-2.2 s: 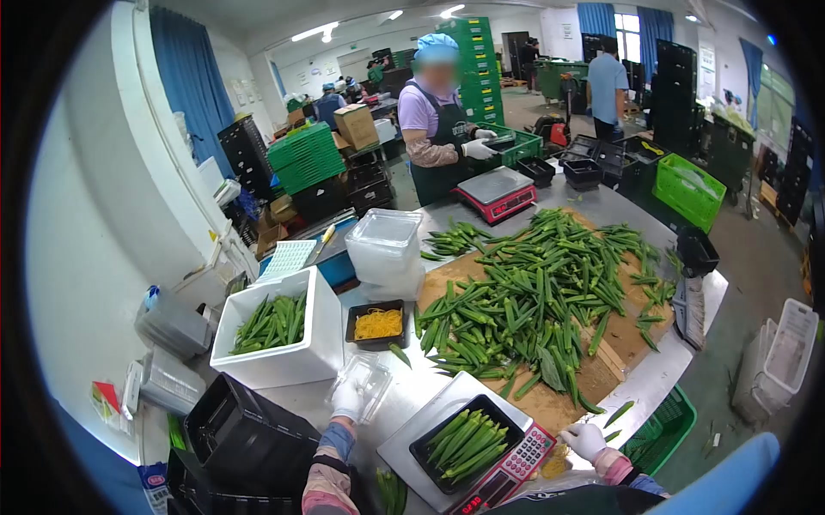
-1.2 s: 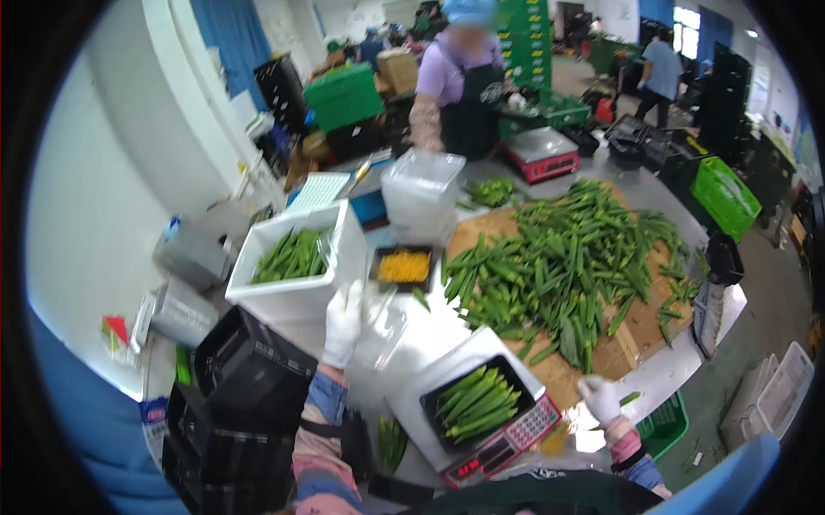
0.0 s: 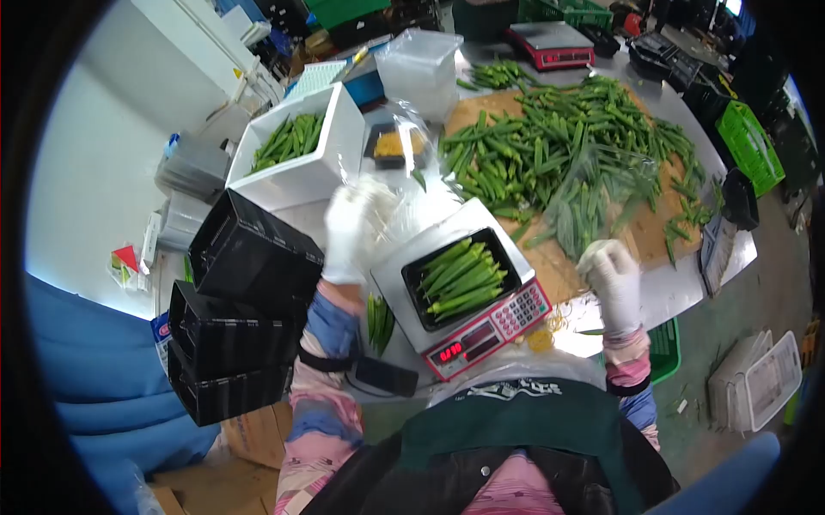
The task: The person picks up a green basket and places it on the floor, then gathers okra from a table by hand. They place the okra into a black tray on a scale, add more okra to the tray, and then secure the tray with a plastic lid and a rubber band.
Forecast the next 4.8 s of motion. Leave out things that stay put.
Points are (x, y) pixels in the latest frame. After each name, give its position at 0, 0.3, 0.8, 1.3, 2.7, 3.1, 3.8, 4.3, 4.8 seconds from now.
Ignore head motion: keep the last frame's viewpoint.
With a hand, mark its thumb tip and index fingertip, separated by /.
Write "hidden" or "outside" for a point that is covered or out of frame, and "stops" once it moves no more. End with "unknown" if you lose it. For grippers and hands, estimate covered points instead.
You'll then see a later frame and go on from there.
clear plastic lid: (599, 206) (564, 246) (468, 275) (460, 276) (453, 274) (423, 260) (426, 263) (451, 273) (457, 268)
clear plastic lid: (402, 174) (371, 210) stops
left hand: (371, 190)/(372, 183) (340, 214)/(338, 220) (400, 245)/(421, 243) (392, 281)/(392, 262) (415, 289)/(397, 263) (371, 279)/(350, 251) (377, 277)/(359, 248) (420, 273)/(405, 253) (424, 263)/(408, 244)
right hand: (591, 255)/(590, 262) (608, 283)/(605, 278) (533, 246)/(524, 253) (513, 236)/(515, 215) (493, 245)/(492, 220) (472, 226)/(474, 190) (472, 235)/(478, 199) (489, 252)/(497, 224) (497, 246)/(499, 224)

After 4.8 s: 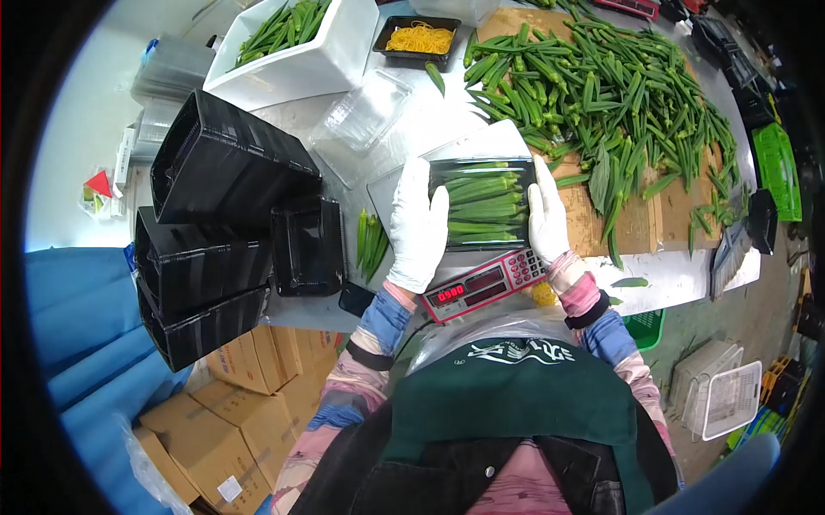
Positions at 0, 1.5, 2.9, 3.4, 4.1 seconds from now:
clear plastic lid: (480, 203) (480, 222) (473, 221) (522, 254) (478, 175)
black tray packed with okra: (480, 205) (486, 228) (486, 230) (534, 262) (483, 177)
yellow rubber band: hidden hidden hidden (639, 170) (529, 182)
left hand: (440, 191)/(423, 164) (451, 214)/(441, 199) (492, 276)/(503, 266) (574, 301)/(573, 216) (497, 185)/(493, 168)
right hand: (532, 187)/(538, 159) (576, 231)/(564, 226) (573, 242)/(562, 228) (677, 168)/(636, 153) (620, 215)/(612, 171)

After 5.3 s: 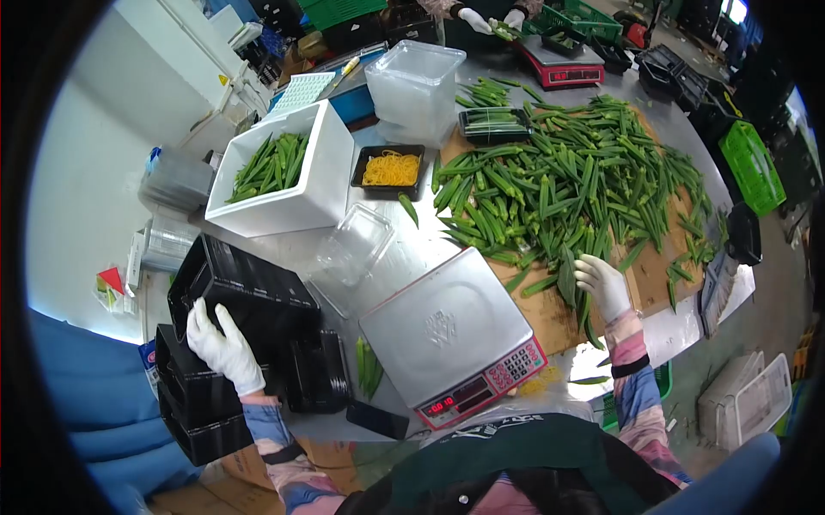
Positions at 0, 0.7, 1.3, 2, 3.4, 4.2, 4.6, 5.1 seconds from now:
black plastic tray: (317, 371) (317, 371) (335, 367) (333, 366) (423, 334) stops
bunch of okra pods: hidden hidden hidden hidden (644, 358) (564, 371) (555, 357) (567, 339)
green okra pod: (597, 390) (597, 390) (597, 390) (597, 389) (616, 357) stops
left hand: (217, 308)/(199, 302) (216, 316)/(202, 303) (335, 364)/(329, 358) (332, 365)/(330, 357) (551, 395)/(559, 380) (574, 383)/(574, 371) (573, 364)/(572, 362) (582, 333)/(582, 323)
right hand: (597, 259)/(583, 257) (619, 341)/(606, 331) (605, 379)/(604, 378) (595, 380)/(602, 377) (658, 355)/(650, 343) (591, 336)/(593, 332) (597, 302)/(592, 299) (578, 329)/(574, 332)

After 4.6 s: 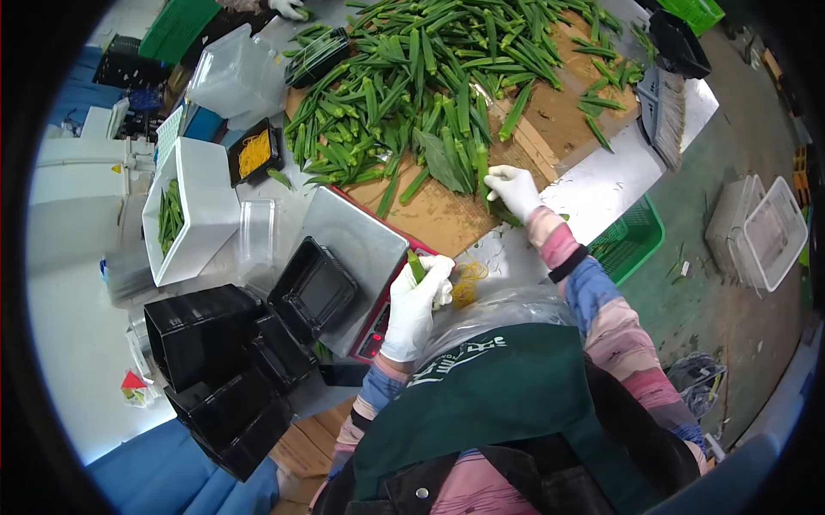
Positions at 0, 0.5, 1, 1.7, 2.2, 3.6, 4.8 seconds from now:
bunch of okra pods: (416, 268) (439, 238) (423, 234) (427, 244) (437, 238) (444, 220) (427, 221)
green okra pod: hidden hidden (472, 143) (611, 235) hidden hidden hidden
green okra pod: (516, 111) (516, 111) (516, 111) (516, 111) (511, 122) (443, 237) (423, 234)
left hand: (444, 267)/(446, 264) (443, 227)/(449, 212) (434, 225)/(440, 216) (437, 232)/(444, 224) (448, 226)/(452, 219) (462, 207)/(463, 195) (449, 208)/(450, 199)
right hand: (485, 176)/(483, 174) (452, 220)/(452, 225) (484, 148)/(475, 154) (630, 238)/(626, 241) (526, 109)/(515, 102) (469, 217)/(469, 234) (487, 193)/(482, 209)

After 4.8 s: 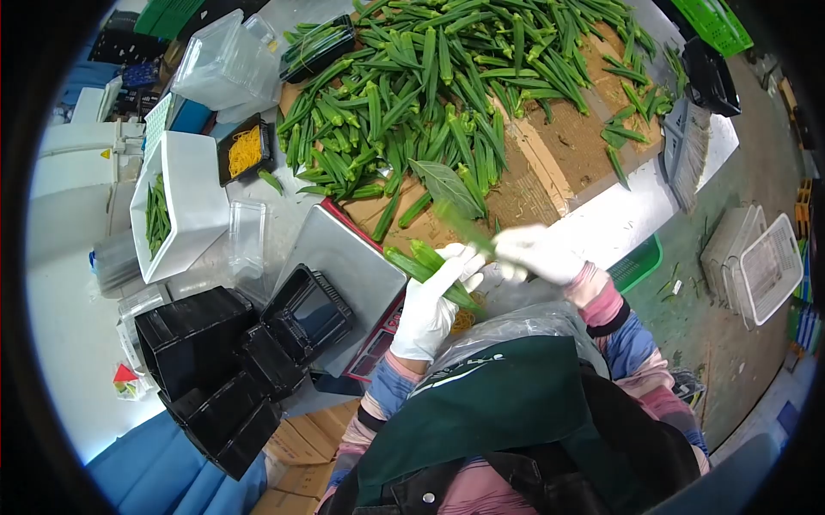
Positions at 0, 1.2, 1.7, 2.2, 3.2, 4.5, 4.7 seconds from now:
bunch of okra pods: (432, 272) (420, 265) (411, 258) (427, 262) (423, 259) (430, 260) (420, 263)
green okra pod: (425, 278) (407, 276) (390, 263) (407, 269) (402, 261) hidden hidden
green okra pod: (467, 229) (436, 249) (427, 248) (454, 257) (440, 251) hidden hidden
green okra pod: hidden hidden (517, 131) (522, 169) hidden hidden hidden
left hand: (457, 261)/(457, 246) (431, 266)/(437, 246) (441, 271)/(428, 232) (443, 275)/(452, 237) (437, 275)/(444, 230) (450, 268)/(450, 238) (435, 260)/(437, 232)
right hand: (498, 245)/(490, 256) (480, 198)/(491, 203) (524, 136)/(510, 139) (532, 181)/(508, 178) (600, 211)/(600, 214) (458, 269)/(458, 257) (451, 249)/(447, 241)

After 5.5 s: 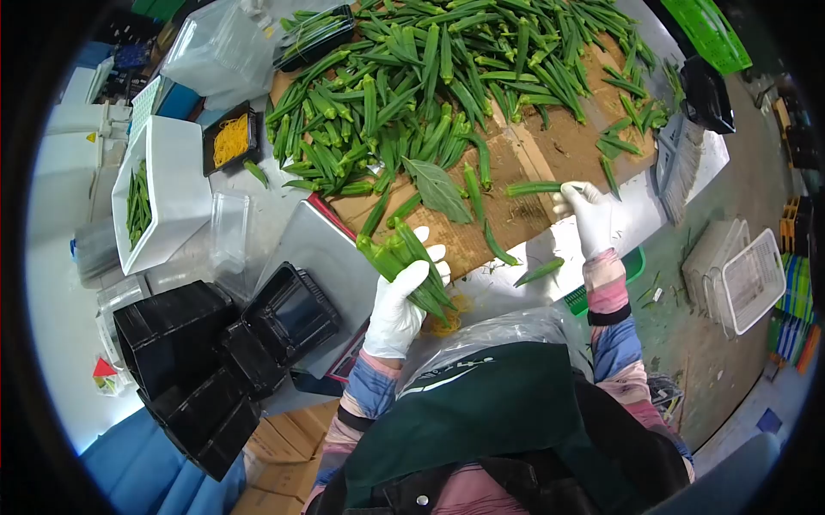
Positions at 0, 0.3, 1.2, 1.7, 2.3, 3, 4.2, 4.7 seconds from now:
bunch of okra pods: (405, 267) (413, 272) (398, 275) (406, 276) (273, 306) (294, 301) (290, 317) (290, 317)
green okra pod: (536, 189) (510, 208) hidden hidden hidden hidden hidden hidden
green okra pod: (473, 193) (473, 193) (480, 178) (486, 207) hidden hidden hidden hidden
green okra pod: hidden hidden hidden hidden hidden (450, 194) (474, 212) (394, 281)
broad green leaf: (437, 189) (437, 189) (437, 189) (437, 189) (437, 189) (467, 250) hidden hidden
left hand: (421, 266)/(421, 235) (433, 271)/(431, 240) (419, 272)/(411, 241) (409, 277)/(425, 243) (320, 306)/(285, 275) (307, 310)/(269, 285) (415, 269)/(413, 243) (399, 264)/(405, 247)
right hand: (566, 184)/(562, 187) (539, 215)/(534, 231) (483, 203)/(493, 203) (507, 235)/(486, 241) (469, 201)/(479, 192) (494, 261)/(483, 244) (491, 229)/(472, 237) (456, 200)/(461, 180)

